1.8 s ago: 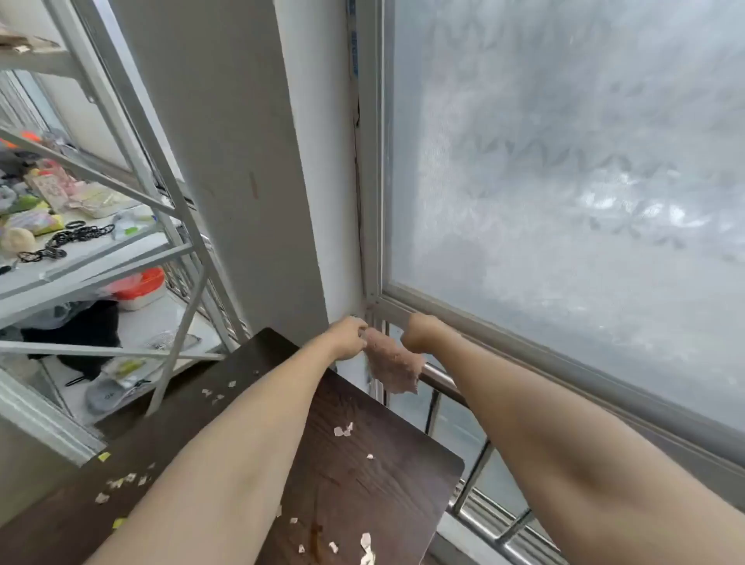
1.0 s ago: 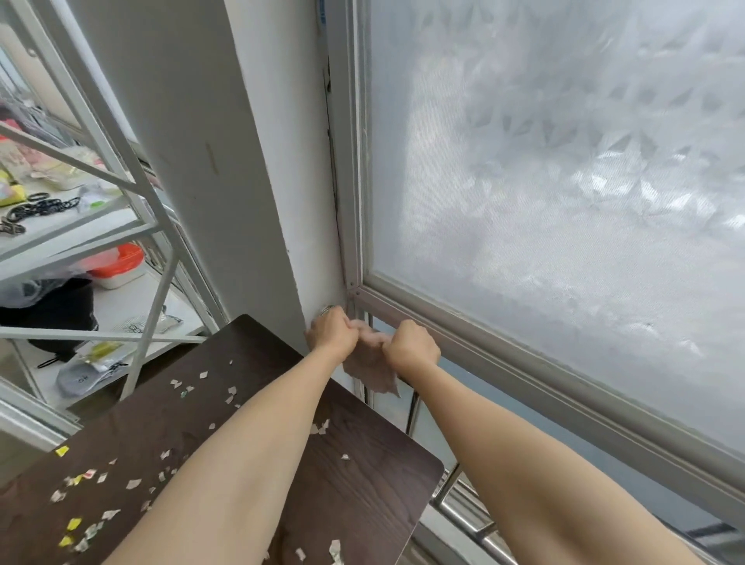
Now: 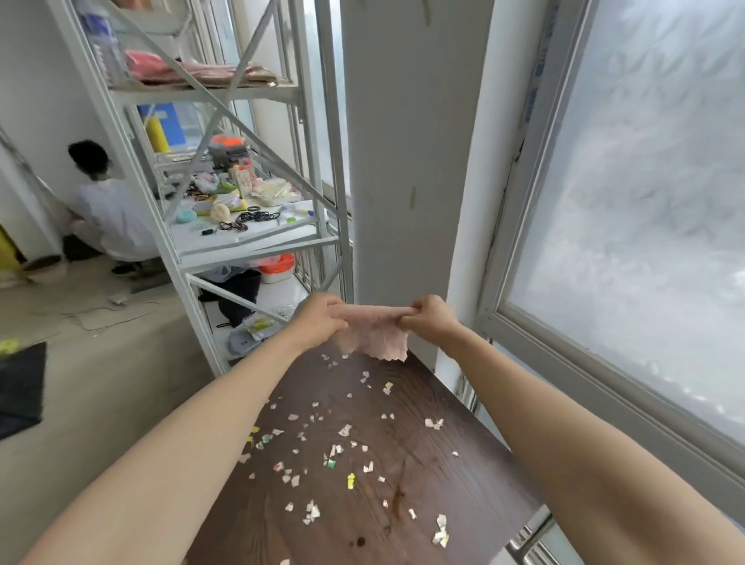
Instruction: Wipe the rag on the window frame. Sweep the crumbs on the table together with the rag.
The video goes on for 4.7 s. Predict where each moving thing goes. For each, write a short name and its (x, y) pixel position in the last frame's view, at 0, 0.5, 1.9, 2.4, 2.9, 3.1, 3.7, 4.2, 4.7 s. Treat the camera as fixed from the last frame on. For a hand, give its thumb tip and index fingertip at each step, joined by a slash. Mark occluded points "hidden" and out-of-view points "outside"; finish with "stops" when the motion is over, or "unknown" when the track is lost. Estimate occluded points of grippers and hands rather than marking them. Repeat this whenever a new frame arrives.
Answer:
pink rag: (374, 330) (323, 351) (363, 377) (380, 366) (337, 394) (292, 419) (352, 346) (276, 424) (284, 372)
paper crumbs: (332, 454) (332, 454) (332, 454) (332, 454) (309, 463) (291, 465) (308, 453) (283, 467) (292, 462)
left hand: (345, 327)/(346, 317) (305, 333)/(293, 329) (336, 393)/(340, 376) (250, 434)/(239, 422) (206, 487)/(196, 454) (213, 472)/(202, 453) (213, 473)/(210, 448) (214, 468)/(211, 447) (213, 484)/(201, 467)
right hand: (405, 323)/(414, 329) (343, 333)/(354, 336) (369, 361)/(368, 368) (391, 377)/(390, 366) (352, 410)/(345, 395) (313, 428)/(295, 410) (360, 354)/(357, 343) (299, 427)/(282, 421) (294, 376)/(291, 373)

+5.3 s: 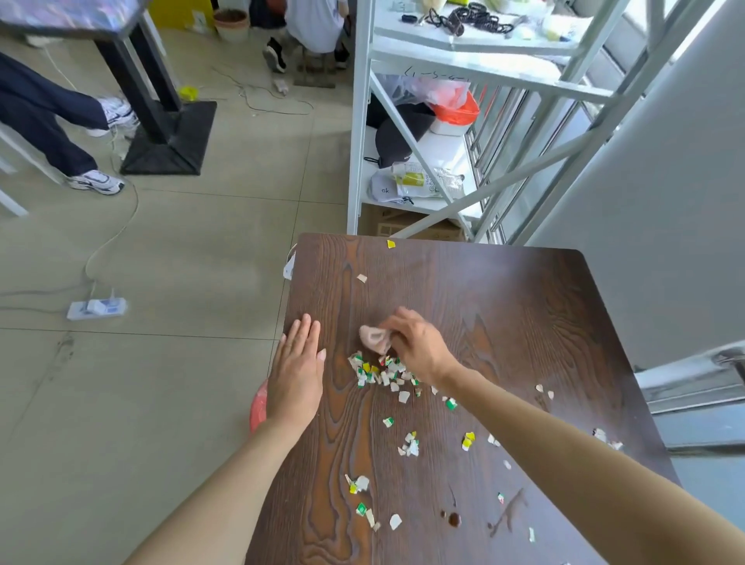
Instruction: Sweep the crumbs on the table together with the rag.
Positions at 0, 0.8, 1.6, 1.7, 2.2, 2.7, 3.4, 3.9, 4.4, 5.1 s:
pink rag: (376, 339) (350, 313) (397, 303) (362, 305) (399, 404) (461, 372) (558, 383) (528, 404) (586, 431) (648, 488)
paper crumbs: (387, 375) (401, 406) (401, 406) (401, 406) (396, 432) (404, 422) stops
left hand: (319, 348)/(311, 318) (316, 349)/(311, 321) (321, 389)/(319, 357) (319, 392)/(319, 359) (320, 392)/(318, 356) (328, 401)/(351, 362) (350, 388)/(355, 368) (428, 371)/(433, 355) (435, 380)/(443, 359) (410, 382)/(424, 368)
right hand: (397, 332)/(382, 330) (368, 305)/(351, 311) (410, 308)/(399, 303) (379, 308)/(366, 300) (412, 388)/(399, 393) (474, 392)/(467, 366) (577, 404)/(568, 388) (546, 423)/(535, 405) (604, 464)/(596, 438) (666, 523)/(656, 495)

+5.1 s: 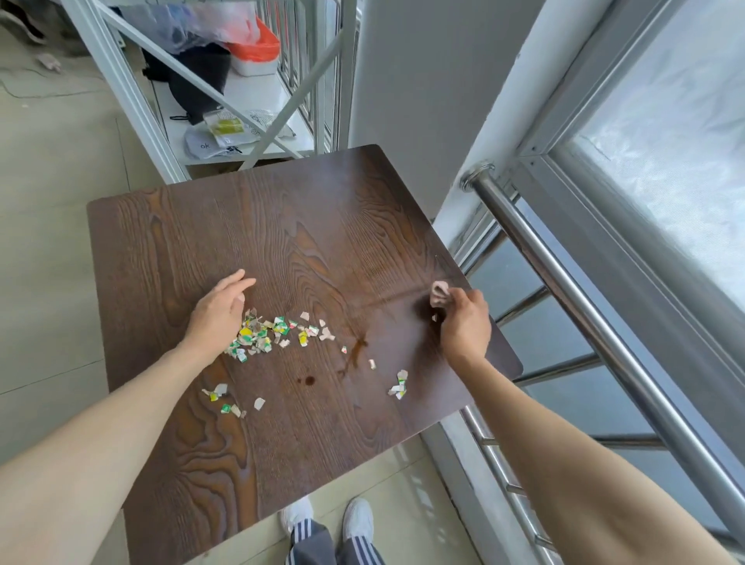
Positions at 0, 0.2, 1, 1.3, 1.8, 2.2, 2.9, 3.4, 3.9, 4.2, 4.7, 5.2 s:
pink rag: (440, 295) (405, 308) (376, 322) (404, 363) (251, 337) (302, 373) (180, 337) (297, 322) (176, 304) (200, 271) (153, 272) (215, 300)
paper crumbs: (262, 334) (262, 334) (262, 334) (262, 334) (236, 335) (233, 340) (229, 315) (205, 316) (156, 316) (158, 313) (152, 316) (146, 327)
left hand: (237, 293)/(252, 279) (185, 313)/(201, 299) (163, 378)/(172, 355) (170, 402)/(172, 369) (172, 402)/(173, 366) (170, 415)/(169, 378) (166, 418)/(151, 386) (170, 416)/(148, 384) (178, 411)/(153, 380) (178, 408)/(152, 378) (182, 409)/(155, 379) (167, 406)/(146, 375)
right hand: (452, 311)/(448, 298) (418, 332)/(410, 313) (389, 342)/(382, 329) (414, 388)/(412, 368) (260, 353)/(259, 330) (313, 384)/(310, 381) (189, 335)/(186, 322) (307, 323)/(309, 316) (189, 305)/(185, 286) (210, 266)/(207, 267) (173, 275)/(153, 270) (218, 299)/(226, 304)

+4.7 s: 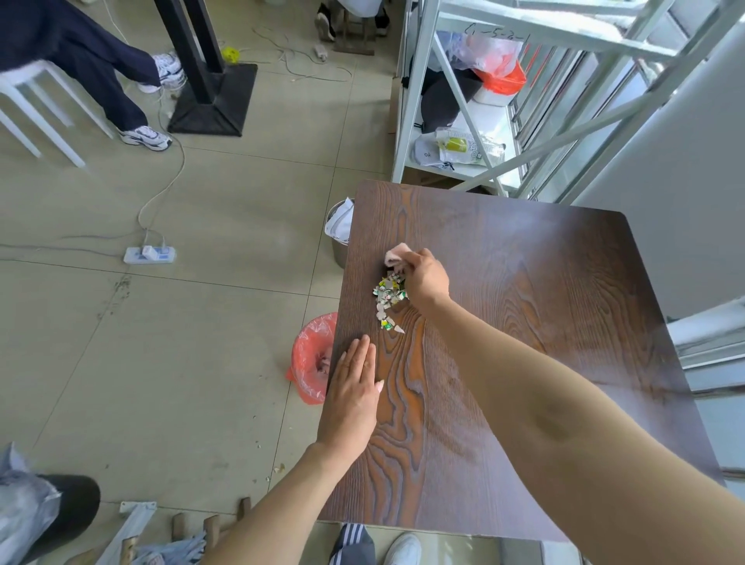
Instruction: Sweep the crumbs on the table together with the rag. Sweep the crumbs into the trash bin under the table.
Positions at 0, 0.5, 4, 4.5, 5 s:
pink rag: (398, 259) (439, 305) (297, 275) (346, 270) (413, 287)
paper crumbs: (389, 296) (322, 366) stops
right hand: (414, 269)/(396, 256) (445, 307)/(443, 312) (321, 288)/(314, 270) (361, 271)/(352, 275) (433, 295)/(419, 291)

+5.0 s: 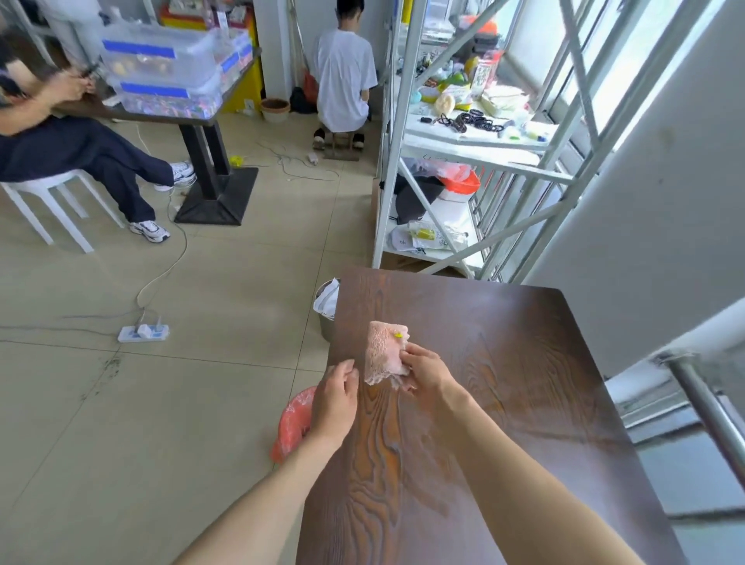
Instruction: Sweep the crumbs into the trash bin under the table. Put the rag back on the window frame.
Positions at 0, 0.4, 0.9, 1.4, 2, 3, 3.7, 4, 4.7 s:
pink rag: (385, 353) (347, 370) (339, 359) (355, 349) (386, 342) (648, 379) outside outside (744, 427)
left hand: (352, 372)/(353, 360) (344, 344)/(340, 335) (307, 344)/(311, 346) (312, 353)/(314, 347) (375, 339)/(378, 312) (630, 347)/(638, 347) (702, 448)/outside outside (718, 417)/outside
right hand: (401, 359)/(390, 356) (359, 361)/(344, 357) (348, 353)/(341, 352) (366, 340)/(360, 336) (405, 322)/(396, 333) (731, 377)/(715, 371) outside outside outside

